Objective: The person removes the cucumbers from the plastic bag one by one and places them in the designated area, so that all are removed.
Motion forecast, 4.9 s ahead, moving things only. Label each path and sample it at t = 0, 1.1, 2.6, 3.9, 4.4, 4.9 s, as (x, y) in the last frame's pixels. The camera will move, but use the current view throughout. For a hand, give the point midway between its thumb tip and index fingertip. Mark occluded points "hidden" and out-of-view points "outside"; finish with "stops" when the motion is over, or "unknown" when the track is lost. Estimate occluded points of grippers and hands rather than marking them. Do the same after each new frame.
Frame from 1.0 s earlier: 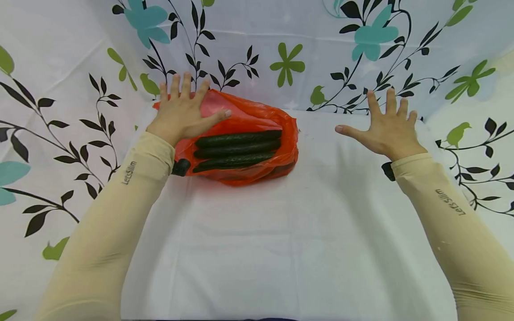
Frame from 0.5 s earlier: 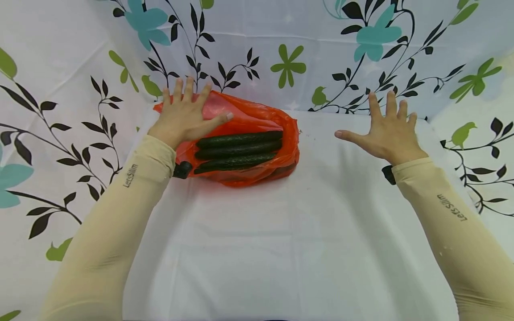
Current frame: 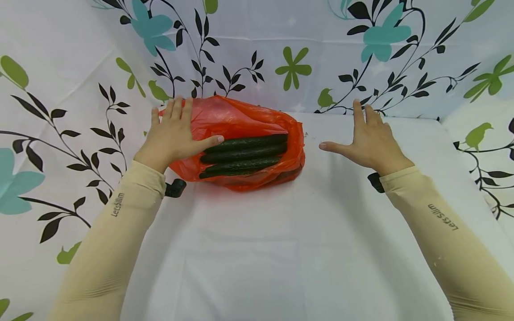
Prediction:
red plastic bag: (239, 136) (227, 138) (232, 138) stops
left hand: (202, 116) (166, 153) (187, 166) (189, 165) (189, 165) (183, 169)
right hand: (336, 122) (259, 115) (237, 162) (244, 174) stops

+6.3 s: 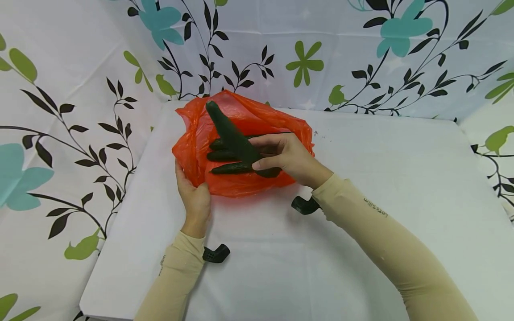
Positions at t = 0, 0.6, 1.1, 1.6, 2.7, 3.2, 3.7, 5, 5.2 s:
long dark green cucumber: (239, 145) (314, 67) (387, 59) (386, 70) (382, 124) (378, 136) (379, 142) stops
right hand: (245, 153) (296, 108) (360, 92) (387, 91) (378, 124) (370, 136) (372, 140) stops

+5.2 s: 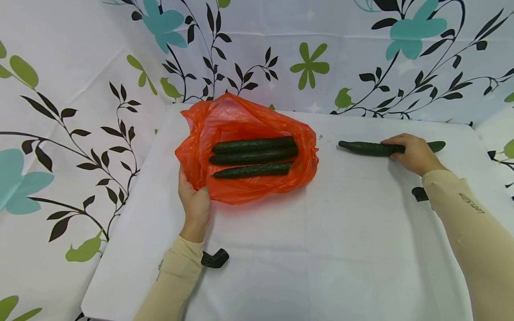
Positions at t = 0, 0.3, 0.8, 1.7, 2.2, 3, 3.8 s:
right hand: (383, 148) (379, 148) (373, 146) (347, 117) (296, 113) (239, 134) (249, 155)

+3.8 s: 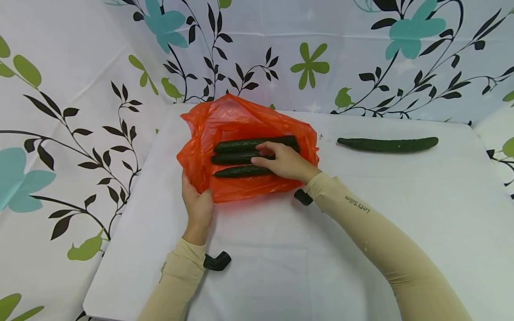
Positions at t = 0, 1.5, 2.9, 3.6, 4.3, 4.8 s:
dark green cucumber with pointed tip: (254, 170) (255, 171) (256, 165) (248, 159) (272, 101) (371, 69)
right hand: (250, 154) (260, 170) (265, 163) (258, 159) (274, 133) (335, 105)

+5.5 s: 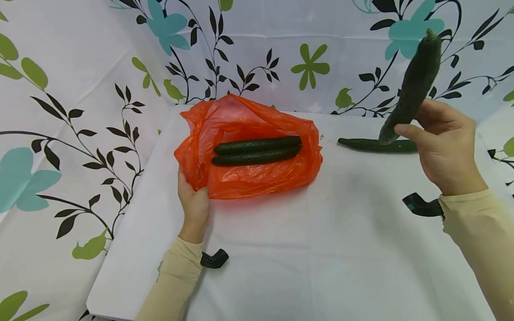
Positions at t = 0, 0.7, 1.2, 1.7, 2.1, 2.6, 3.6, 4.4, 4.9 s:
dark green cucumber with pointed tip: (414, 88) (391, 128) (388, 148) (389, 155) stops
right hand: (398, 113) (399, 133) (395, 151) (395, 156) (393, 158) (390, 158) (387, 150) (333, 145) (291, 157)

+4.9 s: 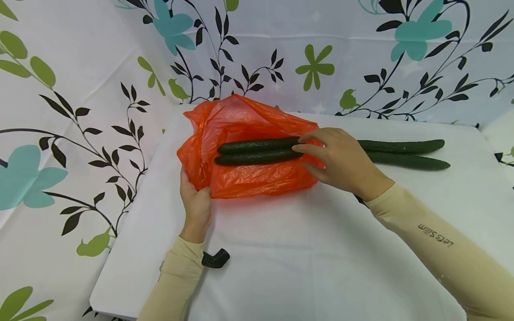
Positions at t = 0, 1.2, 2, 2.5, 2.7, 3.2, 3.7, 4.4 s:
right hand: (295, 158) (241, 132) (254, 152) (259, 156) (259, 157) (260, 161) stops

